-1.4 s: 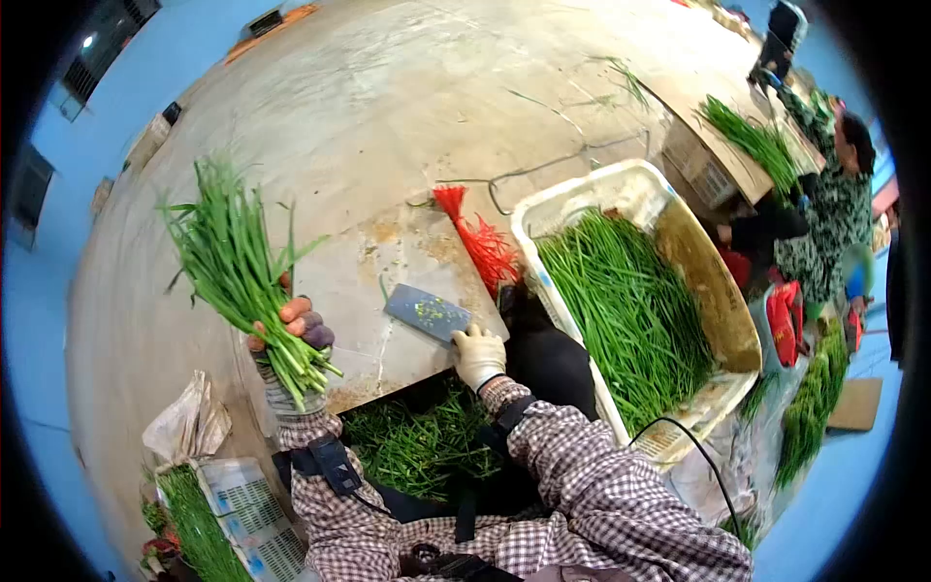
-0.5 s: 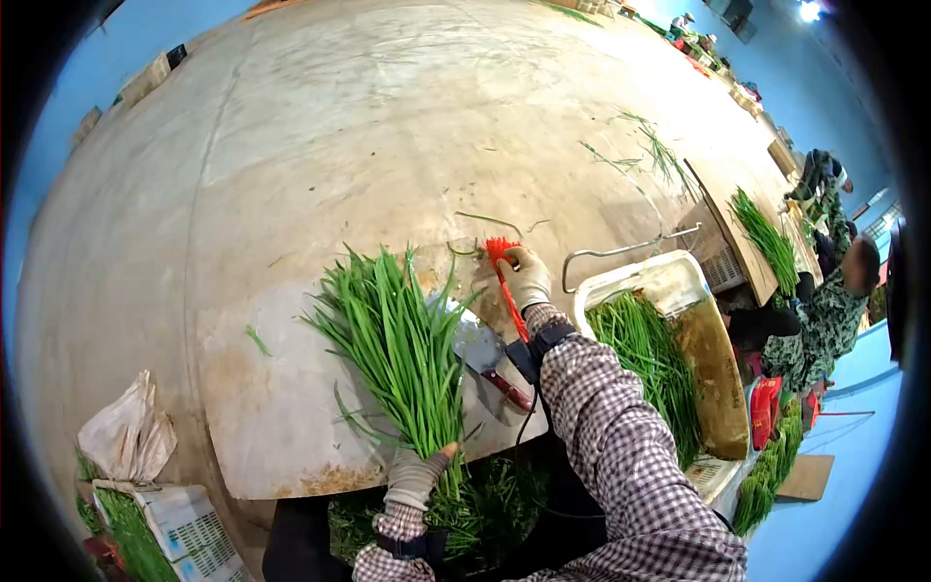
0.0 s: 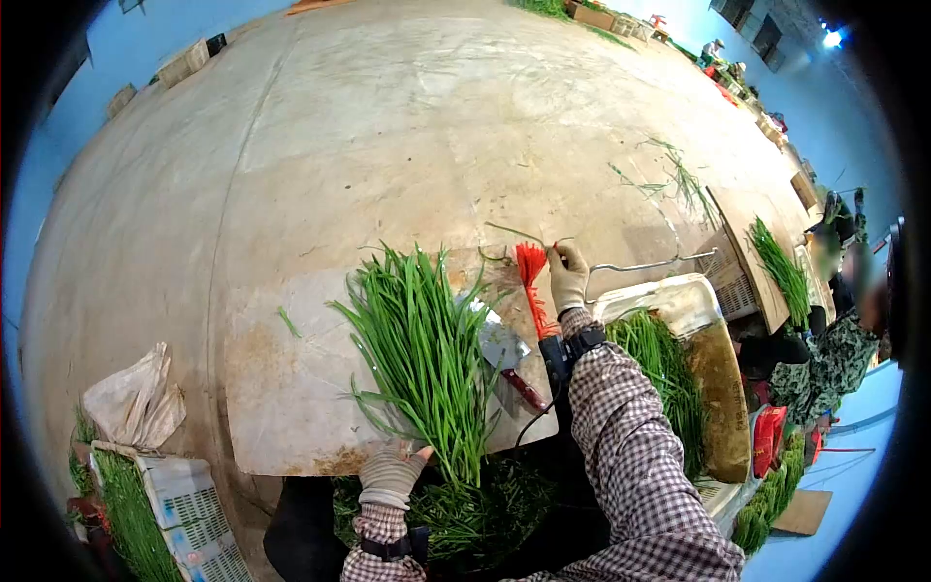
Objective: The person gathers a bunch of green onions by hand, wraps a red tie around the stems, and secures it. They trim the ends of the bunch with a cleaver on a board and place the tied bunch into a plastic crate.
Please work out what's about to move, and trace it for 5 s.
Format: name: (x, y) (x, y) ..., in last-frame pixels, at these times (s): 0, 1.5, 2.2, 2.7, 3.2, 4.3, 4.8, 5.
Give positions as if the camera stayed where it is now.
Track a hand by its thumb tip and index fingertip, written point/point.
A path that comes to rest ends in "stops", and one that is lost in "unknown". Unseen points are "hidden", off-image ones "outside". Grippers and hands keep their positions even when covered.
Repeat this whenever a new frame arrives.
single red tie: (550, 250) (466, 237) (355, 512) outside (440, 567) (457, 571) (429, 558) (427, 552)
left hand: (426, 448)/(401, 442) (452, 460)/(445, 448) (400, 535)/(426, 516) outside/(409, 578) (428, 563)/(433, 554) (443, 560)/(440, 553) (430, 553)/(435, 550) (421, 549)/(428, 545)
right hand: (546, 247)/(548, 249) (485, 243)/(492, 212) (442, 556)/(430, 555) outside/(440, 579) (454, 581)/(442, 557) (444, 572)/(451, 560) (449, 567)/(445, 564) (450, 564)/(442, 561)

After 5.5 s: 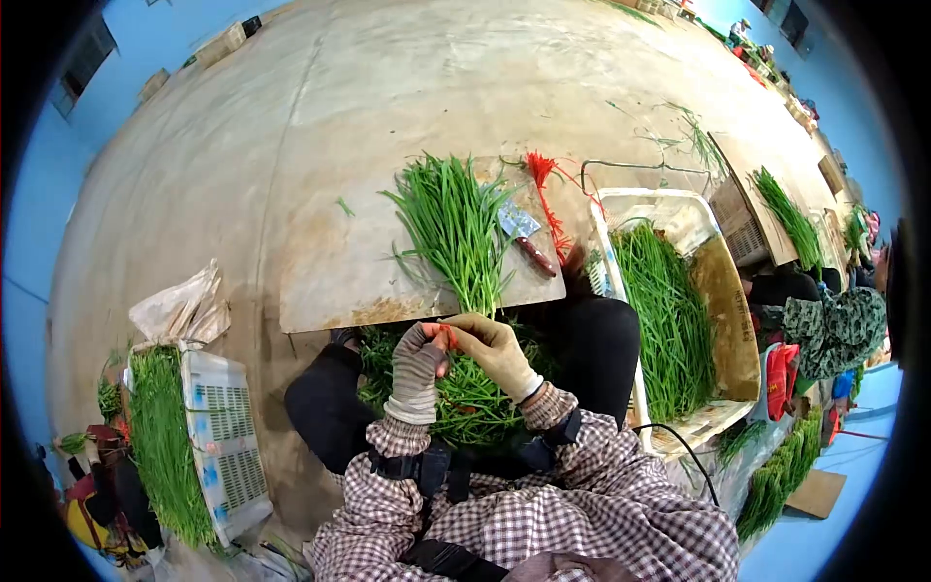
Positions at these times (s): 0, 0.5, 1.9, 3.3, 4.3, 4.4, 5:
single red tie: (448, 338) (461, 341) (454, 350) (464, 359) (444, 344) (446, 342) (464, 346)
left hand: (444, 331)/(444, 333) (451, 333)/(453, 325) (449, 336)/(449, 331) (456, 351)/(461, 341) (415, 329)/(415, 320) (418, 327)/(418, 320) (446, 334)/(451, 332)
right hand: (455, 331)/(445, 327) (464, 333)/(461, 339) (465, 345)/(458, 336) (475, 346)/(469, 351) (478, 341)/(478, 337) (482, 339)/(482, 334) (481, 341)/(482, 329)

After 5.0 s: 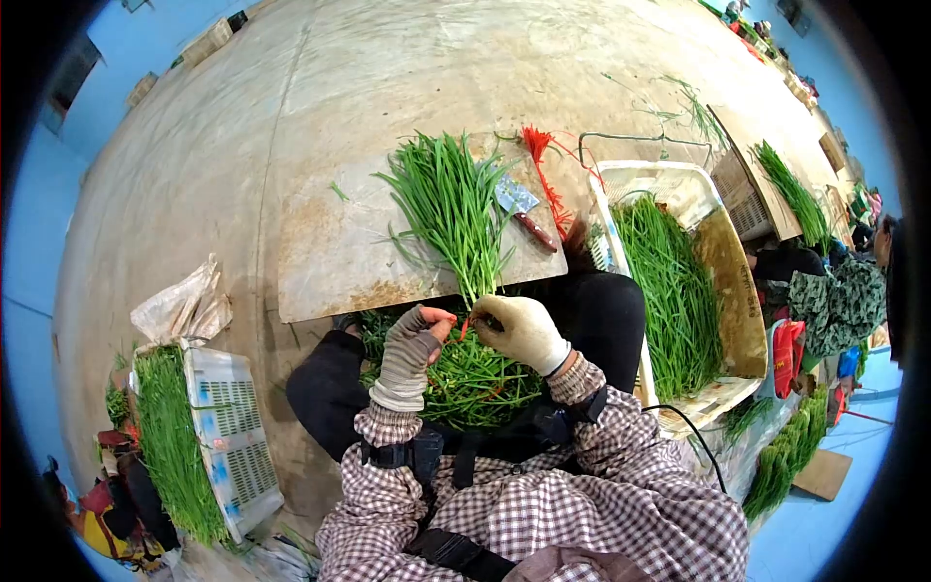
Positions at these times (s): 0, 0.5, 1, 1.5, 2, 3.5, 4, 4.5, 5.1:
single red tie: (463, 329) (456, 331) (441, 331) (427, 353) (500, 369) (460, 335) (481, 308) (485, 307) (489, 315)
left hand: (443, 317)/(448, 315) (455, 331)/(452, 315) (426, 304)/(439, 310) (434, 318)/(435, 310) (510, 340)/(507, 317) (453, 311)/(450, 299) (467, 334)/(474, 314) (471, 304)/(475, 303) (457, 306)/(464, 307)
right hand: (479, 322)/(480, 310) (469, 316)/(474, 308) (451, 331)/(460, 323) (511, 283)/(512, 237) (479, 317)/(487, 252) (466, 349)/(457, 340) (530, 274)/(521, 276) (524, 283)/(524, 272) (497, 330)/(472, 309)

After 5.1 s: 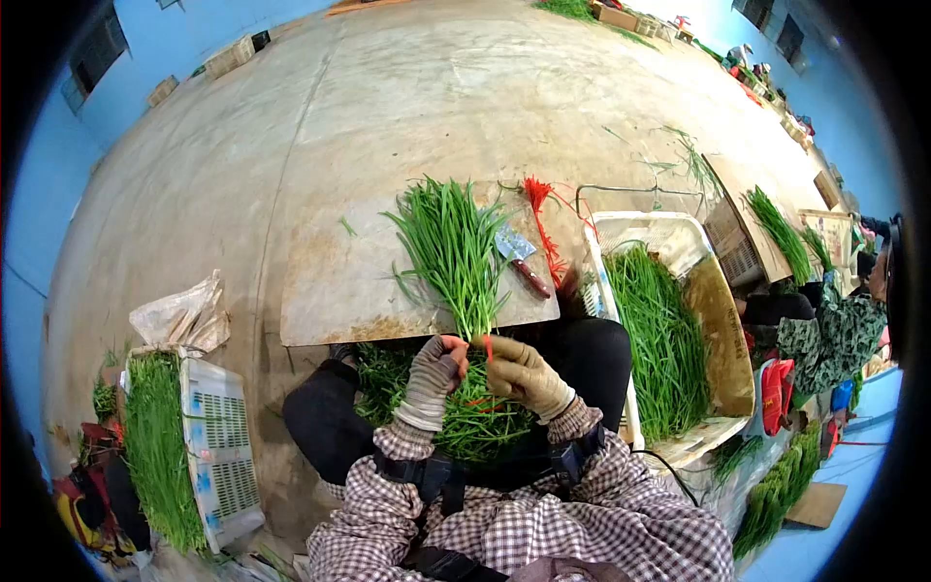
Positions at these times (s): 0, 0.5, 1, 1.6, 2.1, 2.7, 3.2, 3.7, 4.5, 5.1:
single red tie: (486, 351) (469, 356) (511, 366) (515, 382) (449, 365) (446, 354) (483, 345) (495, 345) (505, 352) (506, 360)
left hand: (457, 342)/(463, 343) (466, 342)/(469, 340) (445, 347)/(445, 343) (465, 371)/(459, 369) (455, 370)/(448, 358) (449, 348)/(454, 348) (441, 346)/(446, 347) (455, 345)/(462, 346) (468, 352)/(465, 331) (470, 357)/(468, 355)
right hand: (492, 364)/(471, 344) (480, 364)/(472, 333) (486, 356)/(487, 355) (488, 347)/(487, 336) (456, 353)/(462, 347) (465, 357)/(462, 350) (491, 337)/(487, 328) (475, 347)/(468, 341) (480, 359)/(476, 358) (483, 366)/(481, 361)

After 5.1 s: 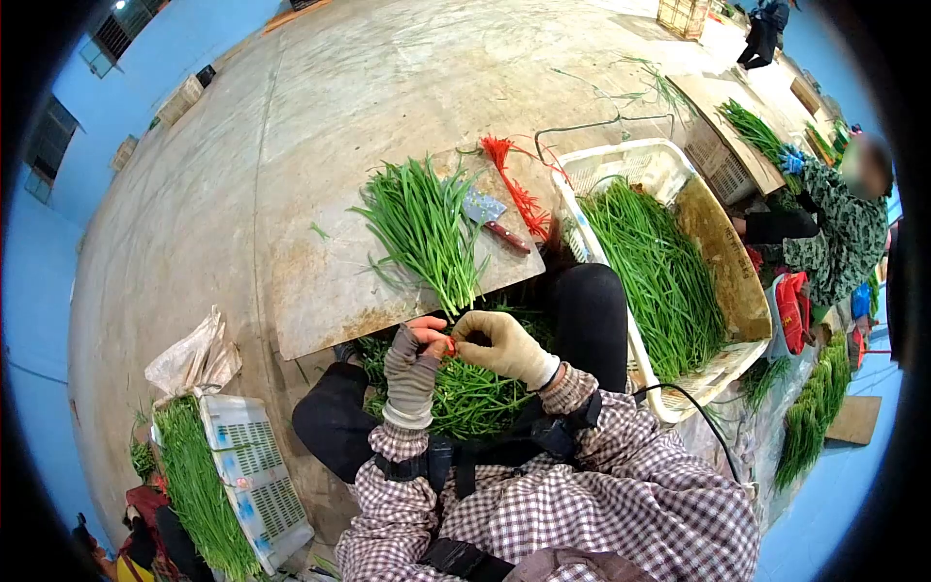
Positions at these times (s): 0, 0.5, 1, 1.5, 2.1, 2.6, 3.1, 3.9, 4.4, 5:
bunch of green onions: (428, 233) (428, 233) (428, 233) (428, 233) (423, 229) (407, 210) (396, 217) (273, 290) (263, 326) (279, 310)
single red tie: (449, 348) (412, 377) (318, 292) (317, 243) (311, 263) stops
left hand: (446, 339)/(443, 338) (391, 326)/(396, 326) (313, 276)/(314, 278) (317, 251)/(318, 249) (407, 260)/(401, 274) (426, 236)/(412, 232) (426, 237)/(407, 216) (245, 276)/(247, 270) (224, 312)/(224, 300) (248, 284)/(251, 271)
right hand: (461, 346)/(459, 341) (438, 392)/(436, 379) (446, 299)/(446, 295) (483, 248)/(494, 246) (446, 229)/(461, 237) (412, 249)/(417, 231) (413, 246)/(403, 210) (467, 350)/(470, 345) (398, 357)/(396, 334) (411, 381)/(379, 351)

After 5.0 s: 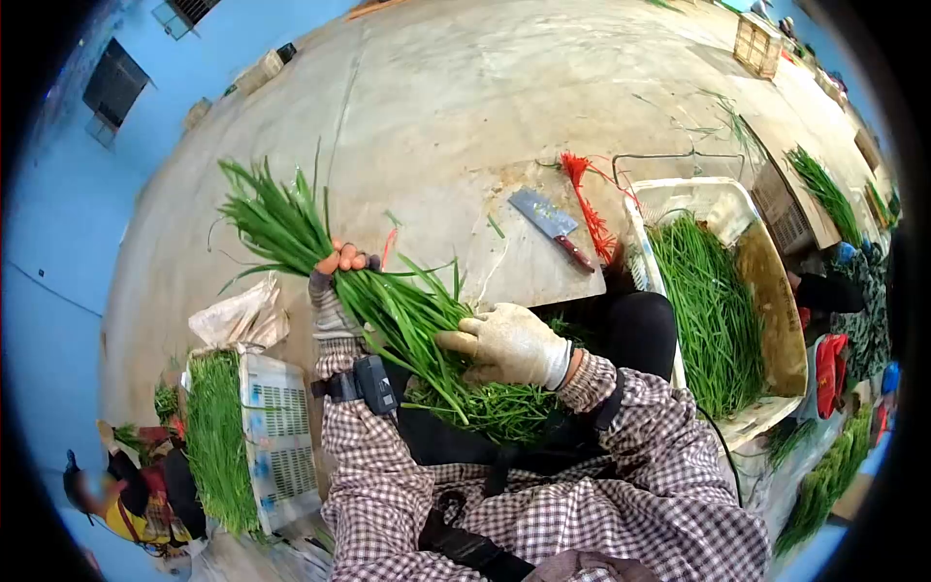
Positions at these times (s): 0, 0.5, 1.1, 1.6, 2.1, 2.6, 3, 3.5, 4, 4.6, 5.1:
bunch of green onions: (356, 284) (367, 277) (374, 273) (352, 271) (364, 268) (389, 278) (376, 276) (379, 283) (384, 289) (338, 290) (357, 292)
left hand: (332, 253)/(338, 242) (344, 245)/(349, 237) (353, 244)/(356, 245) (330, 240)/(336, 246) (317, 244)/(322, 249) (330, 277)/(343, 271) (313, 282)/(330, 276) (319, 291)/(334, 284) (331, 288)/(338, 291) (297, 283)/(308, 285) (310, 280)/(320, 283)
right hand: (471, 371)/(448, 338) (523, 395)/(523, 386) (475, 344)/(472, 317) (517, 374)/(513, 345) (510, 403)/(504, 379) (491, 322)/(483, 333) (510, 336)/(515, 317) (541, 329)/(539, 328) (496, 287)/(491, 275) (547, 362)/(537, 351) (471, 321)/(466, 315)

